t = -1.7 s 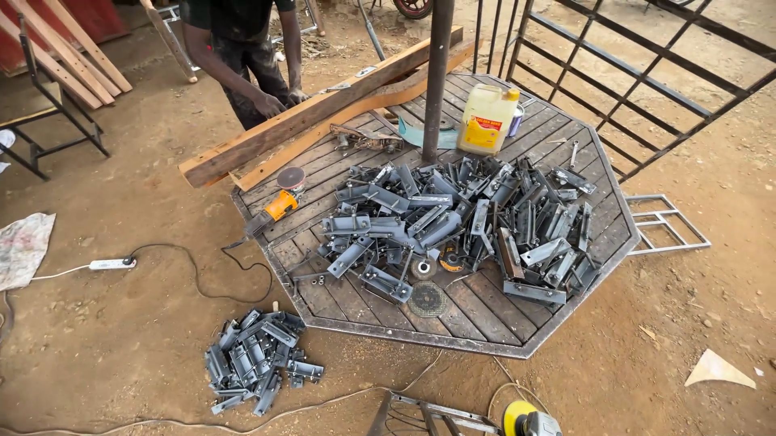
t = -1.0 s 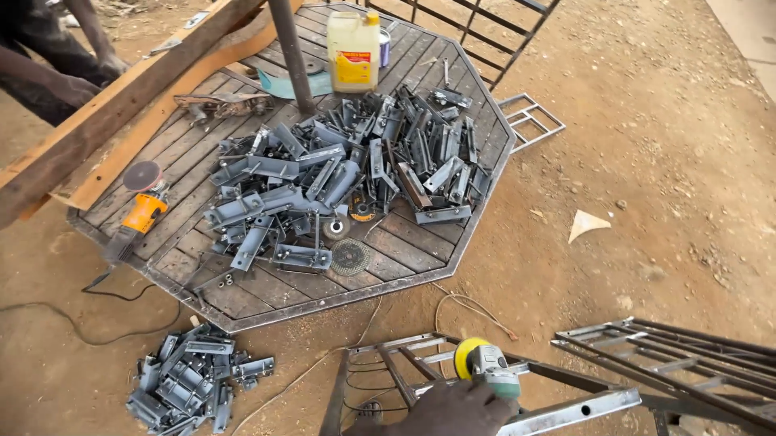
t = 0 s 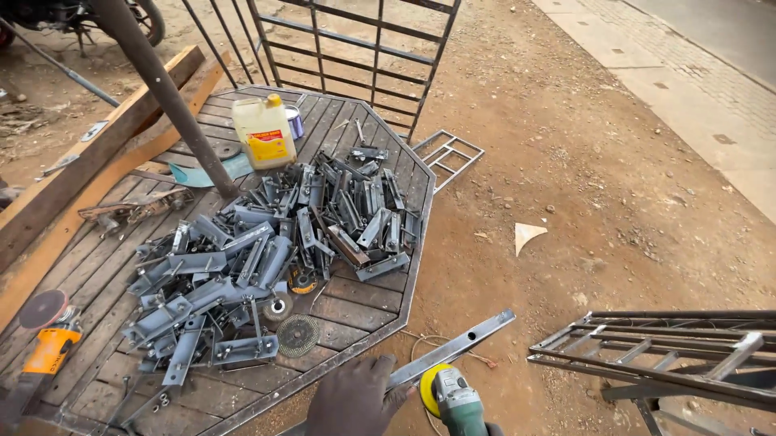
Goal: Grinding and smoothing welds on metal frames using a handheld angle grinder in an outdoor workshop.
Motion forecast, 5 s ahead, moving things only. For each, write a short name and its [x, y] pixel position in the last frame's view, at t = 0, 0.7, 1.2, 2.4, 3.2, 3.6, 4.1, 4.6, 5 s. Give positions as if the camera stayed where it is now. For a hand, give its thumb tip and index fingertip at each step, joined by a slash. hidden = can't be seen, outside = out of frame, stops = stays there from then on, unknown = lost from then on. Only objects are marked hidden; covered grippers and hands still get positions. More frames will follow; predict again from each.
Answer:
green angle grinder with yellow disc: [461, 412] [423, 429] [516, 422] outside [416, 378] [418, 366] [416, 369] stops
welded steel frame with round tube side: [412, 371] [377, 395] [369, 394] [367, 331] [374, 318] [370, 311] stops
left hand: [413, 387]/[390, 372] [406, 370]/[387, 378] [405, 381]/[393, 366] [361, 282]/[343, 298] [345, 284]/[321, 299] [349, 283]/[325, 297] [360, 277]/[328, 291] [360, 283]/[327, 283] [360, 282]/[325, 296]
right hand: [450, 422]/[477, 402] outside outside outside [411, 398]/[423, 391] [410, 379]/[420, 376] [405, 386]/[414, 387] [409, 388]/[418, 391] [408, 394]/[416, 398]

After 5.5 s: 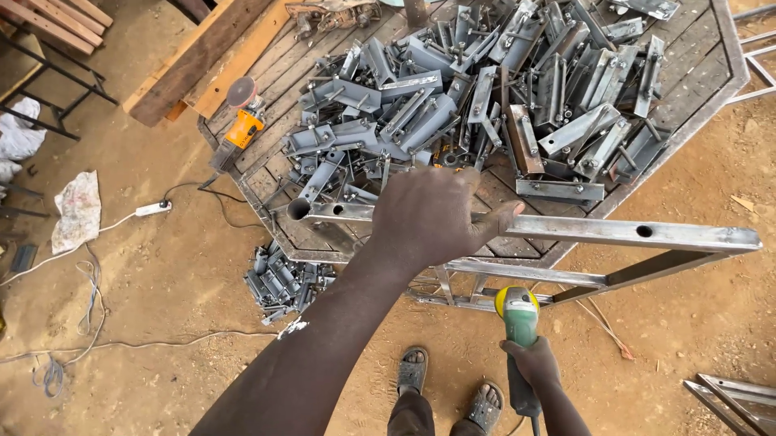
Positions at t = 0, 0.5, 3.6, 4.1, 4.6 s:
green angle grinder with yellow disc: [520, 326] [505, 321] hidden hidden [592, 332]
welded steel frame with round tube side: [497, 260] [503, 263] [459, 329] [502, 291] [497, 287]
left hand: [518, 210]/[460, 209] [517, 214]/[461, 210] [361, 104]/[358, 69] [460, 150]/[431, 173] [459, 157]/[422, 151]
right hand: [501, 345]/[525, 347] [487, 338]/[511, 340] unknown

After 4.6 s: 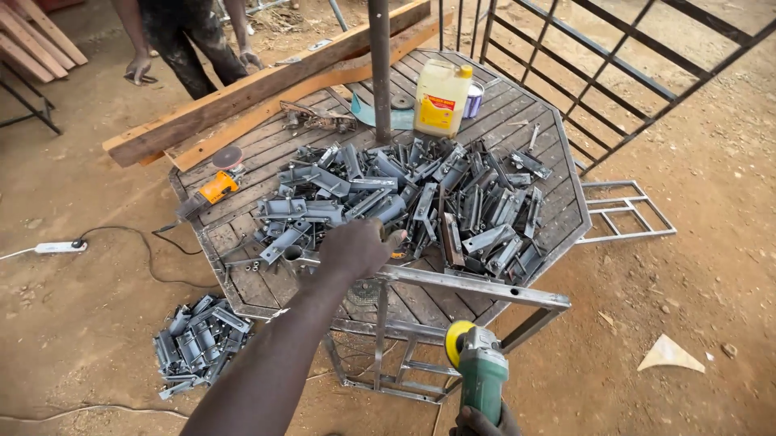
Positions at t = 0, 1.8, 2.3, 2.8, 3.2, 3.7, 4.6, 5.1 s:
green angle grinder with yellow disc: [481, 378] [444, 367] outside outside [445, 410] [359, 344] [454, 350] [500, 357]
welded steel frame with round tube side: [418, 327] [405, 324] [422, 333] [422, 329] [403, 308] [421, 316] [407, 307] [402, 302]
left hand: [403, 233]/[378, 227] [403, 230]/[379, 230] [401, 226]/[378, 245] [333, 227]/[325, 227] [340, 243]/[346, 246] [336, 247]/[341, 258] [326, 238]/[331, 253] [318, 234]/[317, 242]
right hand: [463, 395]/[471, 399] [425, 392]/[440, 393] outside outside [412, 428]/[417, 410] [331, 342]/[361, 329] [432, 342]/[439, 337] [485, 348]/[489, 346]

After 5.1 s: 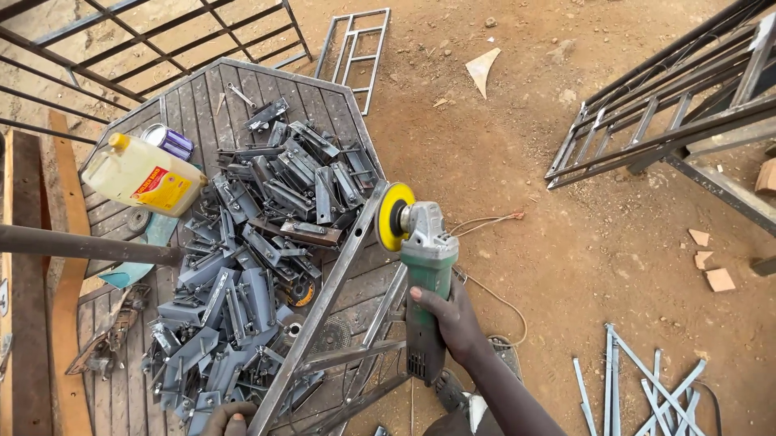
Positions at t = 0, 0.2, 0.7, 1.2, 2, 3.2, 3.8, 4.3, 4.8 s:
green angle grinder with yellow disc: [428, 276] [449, 265] [478, 258] [439, 185] [390, 174] [376, 189] [400, 181] [453, 230] [529, 317]
welded steel frame with round tube side: [358, 321] [367, 322] [373, 316] [358, 294] [357, 309] [341, 322] [341, 316] [331, 314] [340, 302]
left hand: [243, 409]/[255, 406] [245, 410]/[256, 408] [266, 386]/[267, 391] [339, 294]/[334, 286] [361, 283]/[347, 269] [334, 294]/[328, 275] [335, 294]/[333, 272] [324, 303]/[323, 281] [339, 301]/[323, 280]
right hand: [414, 293]/[416, 279] [437, 277]/[436, 278] [468, 280]/[476, 273] [433, 226]/[446, 202] [397, 210]/[421, 177] [380, 227]/[401, 199] [400, 219]/[421, 202] [435, 263]/[460, 233] [522, 335]/[538, 336]

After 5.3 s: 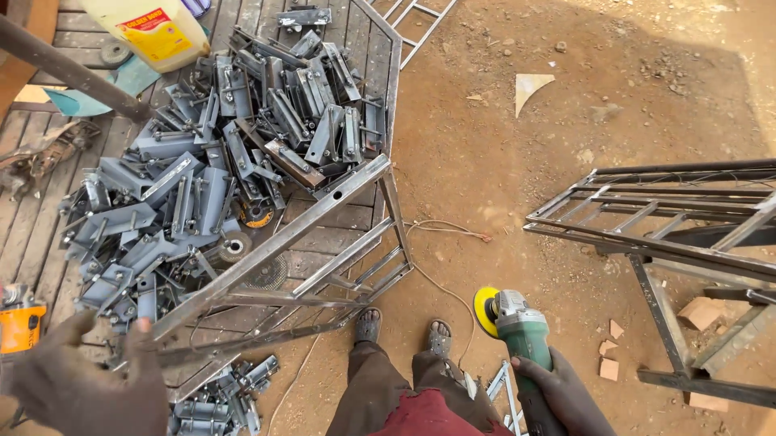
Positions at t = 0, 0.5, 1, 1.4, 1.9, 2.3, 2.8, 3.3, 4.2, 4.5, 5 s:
green angle grinder with yellow disc: [525, 342] [527, 342] [494, 348] [535, 371] [611, 411] [626, 395] [565, 347] [517, 357] [403, 245] [419, 220] [418, 213]
welded steel frame with round tube side: [303, 276] [311, 275] [387, 234] [468, 178] [494, 159] [451, 217] [298, 298] [250, 296] [289, 255] [298, 239] [295, 237]
left hand: [145, 329]/[100, 320] [210, 345]/[197, 339] [299, 296]/[294, 287] [400, 260]/[387, 250] [423, 288]/[414, 281] [430, 275]/[390, 248] [245, 322]/[201, 307] [228, 295]/[201, 290] [260, 258]/[243, 233] [266, 250]/[225, 264] [257, 254]/[224, 270]
right hand: [514, 357]/[519, 361] [520, 364]/[529, 365] [488, 369]/[497, 369] [525, 390]/[531, 391] [589, 418]/[600, 428] [608, 404]/[614, 412] [557, 364]/[561, 367] [504, 379]/[515, 380] [395, 266]/[413, 255] [406, 236]/[420, 232] [407, 226]/[420, 225]

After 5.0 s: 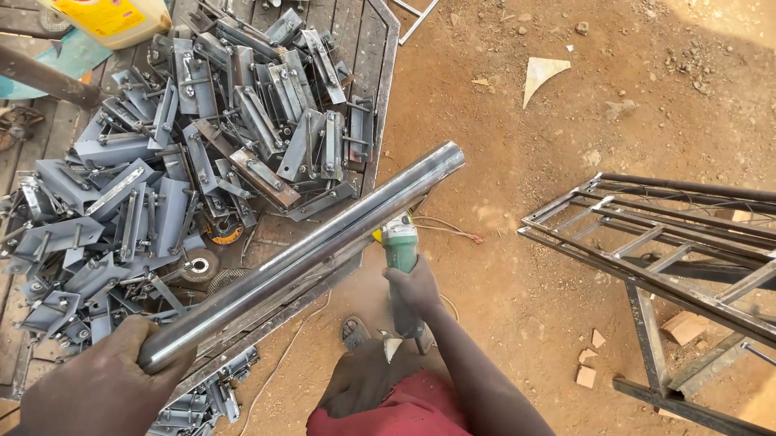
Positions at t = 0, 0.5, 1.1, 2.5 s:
right hand: [387, 270]/[404, 264] [392, 279]/[412, 271] [396, 283]/[414, 275] [393, 275]/[411, 266]

